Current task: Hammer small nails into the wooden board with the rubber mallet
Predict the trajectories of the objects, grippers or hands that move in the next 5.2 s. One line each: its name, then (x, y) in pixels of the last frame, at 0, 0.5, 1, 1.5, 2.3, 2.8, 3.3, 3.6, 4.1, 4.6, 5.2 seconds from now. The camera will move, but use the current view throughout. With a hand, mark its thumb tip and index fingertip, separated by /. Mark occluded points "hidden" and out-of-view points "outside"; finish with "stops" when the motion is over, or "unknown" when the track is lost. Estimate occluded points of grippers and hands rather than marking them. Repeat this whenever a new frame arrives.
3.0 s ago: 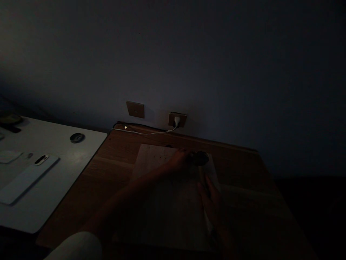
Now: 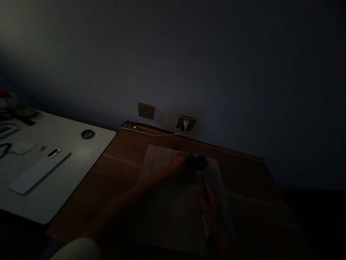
rubber mallet with black head and pale handle: (202, 186) (203, 187) (207, 200) (207, 201) (206, 201) (205, 195) (200, 188) (197, 184) (201, 192) (208, 202) (207, 202)
left hand: (190, 165)/(192, 161) (190, 166)/(194, 160) (185, 188)/(187, 183) (186, 175)/(189, 174) (181, 162)/(184, 163) (182, 162)/(186, 161) (181, 163)/(187, 157) (182, 164)/(188, 157) (184, 168)/(186, 164) (194, 199)/(192, 196) (175, 161)/(179, 160)
right hand: (197, 185)/(200, 178) (199, 185)/(200, 177) (204, 201)/(205, 192) (205, 201)/(206, 193) (205, 203)/(206, 194) (202, 195)/(203, 186) unknown

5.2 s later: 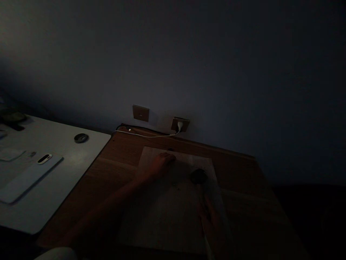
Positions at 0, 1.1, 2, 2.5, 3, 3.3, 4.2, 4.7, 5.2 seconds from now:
rubber mallet with black head and pale handle: (203, 201) (189, 182) (185, 183) (187, 186) (192, 189) (192, 190) (186, 184) (180, 182) (189, 184)
left hand: (170, 162)/(175, 161) (171, 162)/(175, 161) (167, 164)/(172, 159) (175, 185)/(176, 183) (165, 164)/(171, 161) (165, 161)/(170, 162) (166, 162)/(170, 161) (166, 163)/(172, 154) (169, 173)/(173, 167)
right hand: (199, 203)/(201, 193) (183, 180)/(183, 177) (179, 181)/(181, 175) (181, 183)/(182, 176) (187, 189)/(189, 183) (187, 190)/(188, 183) (181, 184)/(183, 177) (175, 180)/(175, 175) (183, 182)/(184, 177)

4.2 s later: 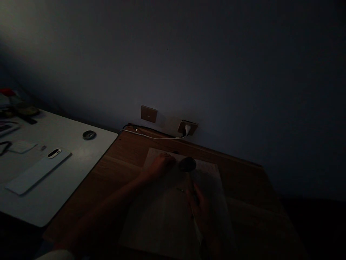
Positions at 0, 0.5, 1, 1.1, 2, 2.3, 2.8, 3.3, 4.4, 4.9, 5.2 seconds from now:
rubber mallet with black head and pale handle: (191, 189) (184, 187) (194, 190) (199, 192) (195, 194) (196, 196) (193, 193) (183, 186) (192, 189) (197, 194) (189, 190)
left hand: (171, 164)/(175, 164) (171, 165)/(177, 157) (174, 176)/(178, 171) (179, 188)/(180, 187) (166, 162)/(169, 164) (166, 163)/(169, 165) (167, 163)/(171, 164) (166, 163)/(172, 158) (171, 174)/(174, 172) (174, 182)/(176, 182) (160, 162)/(165, 162)
right hand: (187, 189)/(188, 181) (180, 184)/(180, 179) (188, 187)/(189, 182) (193, 189)/(193, 185) (191, 193)/(192, 187) (192, 194)/(192, 188) (188, 191)/(188, 184) (178, 184)/(176, 181) (186, 185)/(186, 181) (191, 191)/(190, 188) (185, 187)/(185, 183)

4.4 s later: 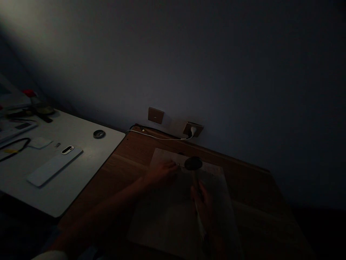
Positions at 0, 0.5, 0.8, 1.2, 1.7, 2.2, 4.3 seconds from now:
rubber mallet with black head and pale handle: (197, 189) (202, 194) (194, 190) (186, 184) (179, 182) (197, 196) (192, 202)
square light wooden board: (184, 199) (184, 199) (184, 199) (184, 199) (184, 199) (184, 199) (253, 213)
left hand: (175, 174)/(179, 172) (179, 182)/(181, 182) (165, 162)/(170, 162) (167, 162)/(170, 164) (165, 162)/(169, 153) (165, 162)/(170, 155) (219, 239)/(225, 225)
right hand: (191, 186)/(191, 182) (196, 191)/(195, 189) (190, 187)/(190, 183) (180, 183)/(178, 184) (173, 180)/(172, 178) (194, 186)/(184, 193) unknown

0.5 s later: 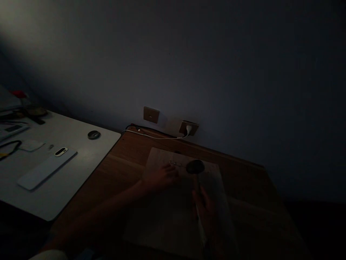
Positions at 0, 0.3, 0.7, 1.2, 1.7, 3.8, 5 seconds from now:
rubber mallet with black head and pale handle: (198, 191) (191, 188) (182, 182) (175, 181) (193, 194) (189, 199) (189, 199)
square light wooden board: (181, 198) (181, 198) (181, 198) (181, 198) (181, 198) (249, 208) (181, 189)
left hand: (176, 180)/(177, 180) (162, 161)/(166, 161) (164, 161)/(166, 163) (161, 161)/(166, 152) (162, 161)/(167, 154) (216, 234)/(221, 220) (131, 196)/(146, 189)
right hand: (193, 188)/(191, 187) (186, 185)/(187, 181) (176, 181)/(175, 182) (169, 179)/(169, 176) (190, 184)/(181, 191) unknown

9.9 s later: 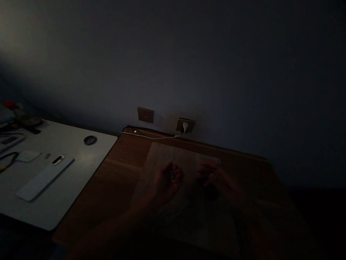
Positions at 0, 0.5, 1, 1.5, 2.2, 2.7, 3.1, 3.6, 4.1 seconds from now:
rubber mallet with black head and pale handle: (190, 200) (190, 200) (190, 200) (190, 200) (190, 200) (190, 200) (190, 200) (197, 205) (224, 207)
square light wooden board: (182, 189) (182, 189) (182, 189) (182, 188) (137, 179) (153, 181) (183, 187) stops
bunch of small metal nails: (172, 175) (177, 173) (181, 182) stops
left hand: (174, 163)/(173, 169) (183, 164)/(180, 170) (175, 167)/(181, 174) (138, 182)/(139, 177) (93, 169)/(93, 172) (114, 176)/(115, 176) (139, 184)/(144, 181) (170, 180)/(176, 177) (176, 178)/(179, 179)
right hand: (208, 173)/(198, 165) (221, 194)/(213, 187) (226, 200)/(221, 197) (223, 206)/(224, 204) (176, 196)/(175, 189) (194, 193)/(194, 190) (226, 203)/(229, 201) (193, 197)/(192, 199) (221, 205)/(220, 190)

